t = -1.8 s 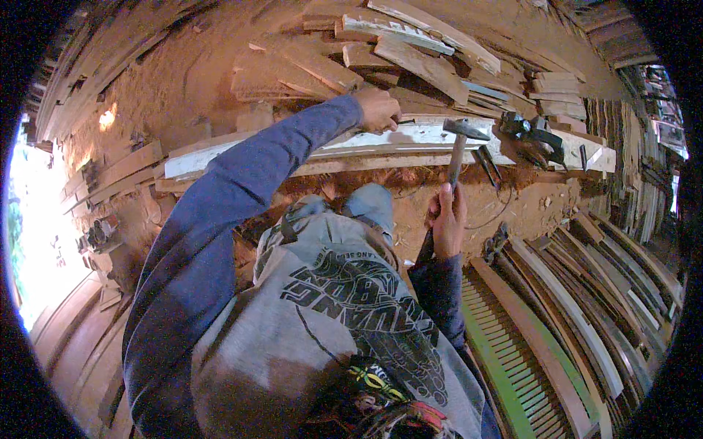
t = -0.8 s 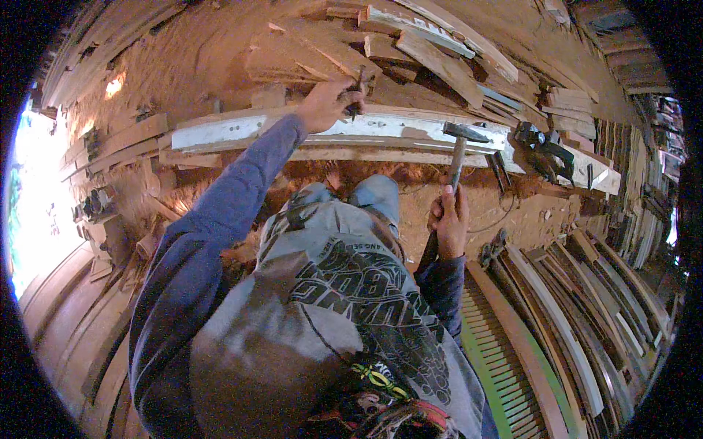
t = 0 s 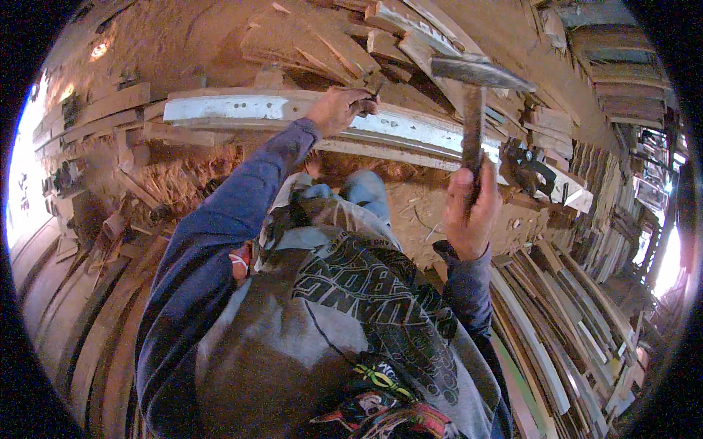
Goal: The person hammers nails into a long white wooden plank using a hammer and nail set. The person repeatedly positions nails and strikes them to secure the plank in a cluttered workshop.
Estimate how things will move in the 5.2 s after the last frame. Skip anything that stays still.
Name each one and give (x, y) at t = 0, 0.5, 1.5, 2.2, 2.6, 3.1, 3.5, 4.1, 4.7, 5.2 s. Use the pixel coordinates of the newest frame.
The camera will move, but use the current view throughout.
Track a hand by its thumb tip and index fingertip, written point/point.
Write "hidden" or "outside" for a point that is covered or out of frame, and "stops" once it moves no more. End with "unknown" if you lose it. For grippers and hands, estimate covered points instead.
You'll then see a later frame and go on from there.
hammer with wooden handle: (472, 126) (435, 124) (452, 138) (441, 149) (441, 145) (434, 138) (419, 137) (508, 174) (439, 137) (443, 155)
thin dark metal nail set: (369, 102) (373, 105) (370, 88) (345, 82) (357, 97) (362, 100) (364, 106) (363, 107) (357, 105) (385, 114)
left hand: (365, 105)/(373, 101) (370, 111)/(377, 111) (377, 91)/(367, 87) (344, 87)/(346, 88) (347, 105)/(354, 99) (356, 109)/(363, 105) (365, 113)/(370, 107) (353, 111)/(366, 104) (353, 113)/(359, 105) (382, 116)/(378, 110)
right hand: (460, 170)/(472, 146) (439, 160)/(451, 140) (446, 167)/(450, 160) (433, 181)/(430, 177) (431, 177)/(429, 166) (426, 174)/(428, 165) (419, 167)/(434, 152) (460, 187)/(457, 170) (418, 171)/(435, 151) (432, 178)/(426, 175)

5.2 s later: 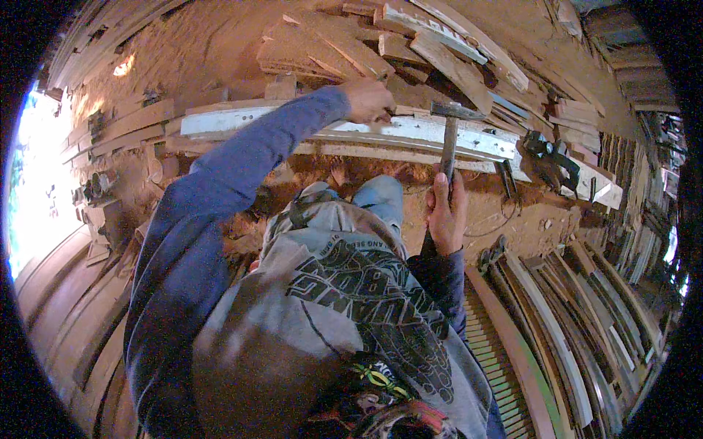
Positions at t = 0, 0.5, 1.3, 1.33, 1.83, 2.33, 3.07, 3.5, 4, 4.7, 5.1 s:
hammer with wooden handle: (449, 150) (453, 153) (417, 132) (418, 131) (421, 150) (418, 144) (433, 152) (410, 135) (384, 121) (393, 121) (407, 126)
thin dark metal nail set: (391, 114) (349, 74) (333, 102) (333, 104) (341, 109) (349, 109) (323, 86) (315, 92) (318, 100) (317, 104) (344, 102)
left hand: (387, 117)/(383, 111) (351, 80)/(356, 80) (337, 108)/(342, 101) (338, 109)/(343, 101) (333, 114)/(351, 104) (345, 115)/(353, 111) (322, 92)/(326, 88) (312, 97)/(313, 95) (310, 105)/(320, 101) (321, 109)/(326, 103) (343, 109)/(345, 106)
right hand: (438, 175)/(434, 173) (445, 176)/(438, 174) (411, 172)/(416, 158) (410, 171)/(417, 156) (405, 180)/(420, 161) (409, 174)/(417, 164) (427, 179)/(421, 176) (405, 166)/(402, 157) (384, 161)/(386, 145) (384, 157)/(400, 135) (401, 156)/(401, 153)

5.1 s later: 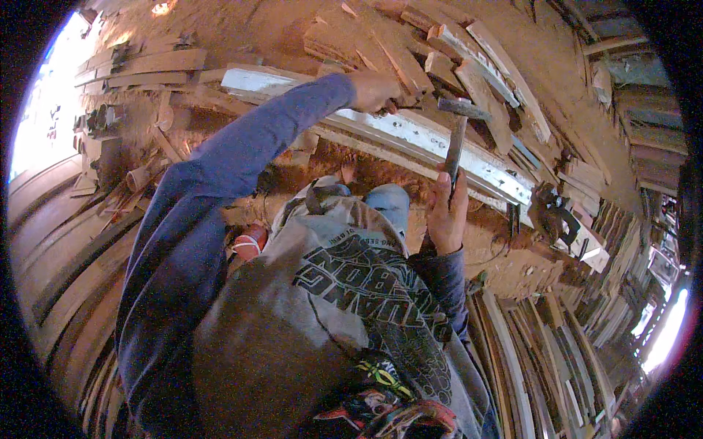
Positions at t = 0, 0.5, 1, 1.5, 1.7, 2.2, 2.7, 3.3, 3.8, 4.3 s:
hammer with wooden handle: (455, 149) (462, 149) (436, 146) (464, 158) (465, 160) (449, 158) (436, 140) (480, 130) (413, 122) (427, 135)
thin dark metal nail set: (398, 108) (390, 104) (388, 107) (400, 106) (389, 86) (340, 73) (348, 81) (357, 90) (362, 92) (383, 98)
left hand: (396, 114)/(397, 111) (387, 112)/(390, 109) (387, 115)/(385, 110) (394, 113)/(393, 104) (396, 97)/(392, 93) (337, 76)/(344, 71) (345, 84)/(349, 81) (341, 94)/(349, 94) (356, 92)/(363, 87) (366, 107)/(367, 97)
right hand: (443, 176)/(440, 172) (448, 176)/(444, 174) (429, 176)/(433, 174) (459, 168)/(448, 166) (460, 176)/(449, 173) (445, 174)/(435, 173) (429, 168)/(423, 164) (437, 147)/(436, 134) (409, 152)/(415, 144) (418, 161)/(416, 162)

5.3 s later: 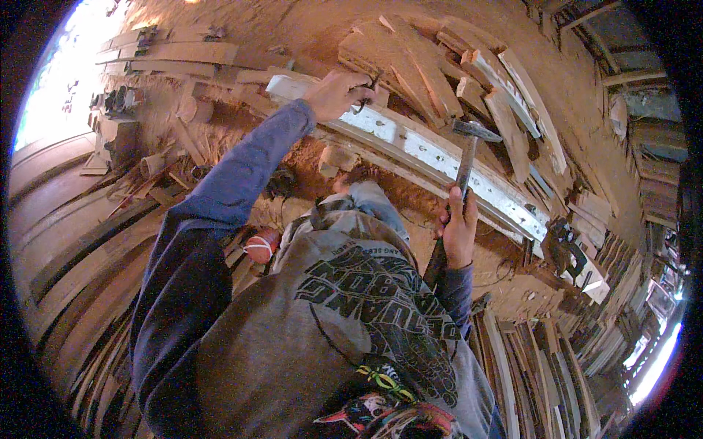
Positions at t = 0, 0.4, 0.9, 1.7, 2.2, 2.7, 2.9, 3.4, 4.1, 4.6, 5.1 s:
hammer with wooden handle: (465, 169) (459, 157) (489, 158) (456, 159) (441, 151) (453, 157) (452, 149) (453, 129) (455, 138) (457, 138) (436, 142)
thin dark metal nail set: (369, 92) (371, 98) (375, 101) (400, 104) (404, 105) (369, 87) (369, 92) (379, 94) (386, 97) (379, 97) (384, 98)
left hand: (368, 94)/(368, 93) (369, 100)/(371, 99) (365, 108)/(372, 105) (394, 109)/(395, 104) (390, 106)/(397, 103) (371, 88)/(367, 86) (368, 94)/(365, 89) (364, 101)/(373, 103) (376, 102)/(375, 102) (376, 103)/(373, 104) (376, 102)/(380, 98)
right hand: (456, 190)/(449, 188) (449, 184)/(446, 180) (444, 169)/(452, 158) (448, 174)/(441, 179) (434, 168)/(426, 173) (445, 173)/(439, 176) (444, 171)/(439, 171) (440, 154)/(439, 153) (441, 156)/(442, 155) (439, 160)/(441, 160) (429, 158)/(434, 162)

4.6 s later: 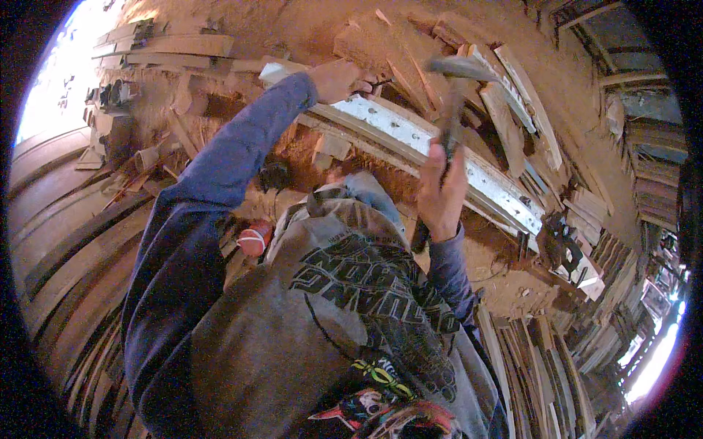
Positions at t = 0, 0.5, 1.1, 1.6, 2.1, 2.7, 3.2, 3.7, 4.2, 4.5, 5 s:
hammer with wooden handle: (450, 125) (430, 129) (443, 132) (448, 153) (435, 132) (417, 80) (416, 65) (395, 71) (423, 67) (428, 86) (411, 92)
thin dark metal nail set: (372, 86) (378, 87) (388, 90) (338, 48) (331, 63) (352, 69) (358, 87) (357, 90) (362, 72) (364, 78) (360, 70)
left hand: (369, 91)/(367, 93) (369, 90)/(374, 87) (376, 95)/(374, 95) (341, 54)/(342, 47) (331, 65)/(336, 62) (346, 75)/(353, 70) (338, 92)/(356, 85) (344, 92)/(357, 87) (359, 81)/(363, 78) (366, 83)/(363, 81) (358, 78)/(361, 80)
right hand: (432, 146)/(434, 147) (422, 145)/(428, 150) (432, 142)/(424, 148) (442, 168)/(436, 176) (432, 152)/(425, 160) (417, 108)/(426, 112) (409, 95)/(426, 87) (390, 96)/(412, 91) (414, 95)/(423, 97) (415, 114)/(417, 120) (400, 121)/(403, 126)

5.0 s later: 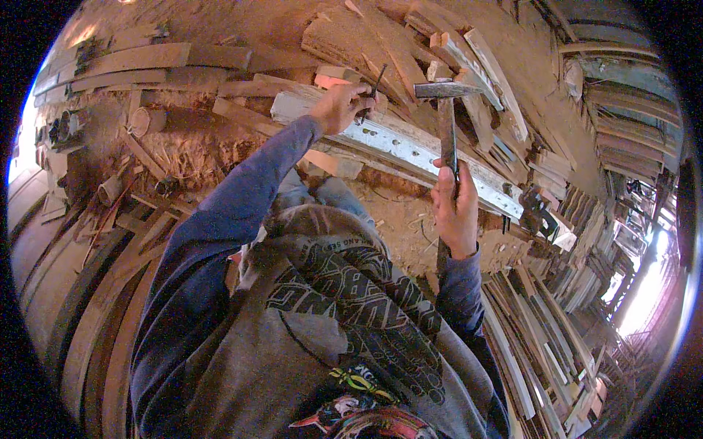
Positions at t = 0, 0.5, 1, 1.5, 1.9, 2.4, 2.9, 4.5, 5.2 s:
hammer with wooden handle: (447, 138) (449, 135) (457, 132) (456, 128) (445, 138) (464, 161) (452, 146) (442, 175) (423, 162)
thin dark metal nail set: (372, 93) (373, 100) (378, 112) (376, 113) (375, 102) (363, 94) (364, 102) (349, 86) (353, 109)
left hand: (371, 102)/(373, 104) (371, 107)/(369, 104) (369, 118)/(376, 112) (365, 119)/(377, 109) (371, 110)/(372, 105) (362, 102)/(362, 99) (357, 109)/(361, 105) (348, 94)/(349, 88) (348, 114)/(352, 112)
right hand: (442, 170)/(437, 168) (444, 167)/(439, 164) (439, 163)/(445, 152) (446, 164)/(455, 156) (439, 171)/(445, 164) (454, 188)/(449, 186) (445, 180)/(443, 175) (431, 203)/(426, 201) (413, 196)/(414, 186)

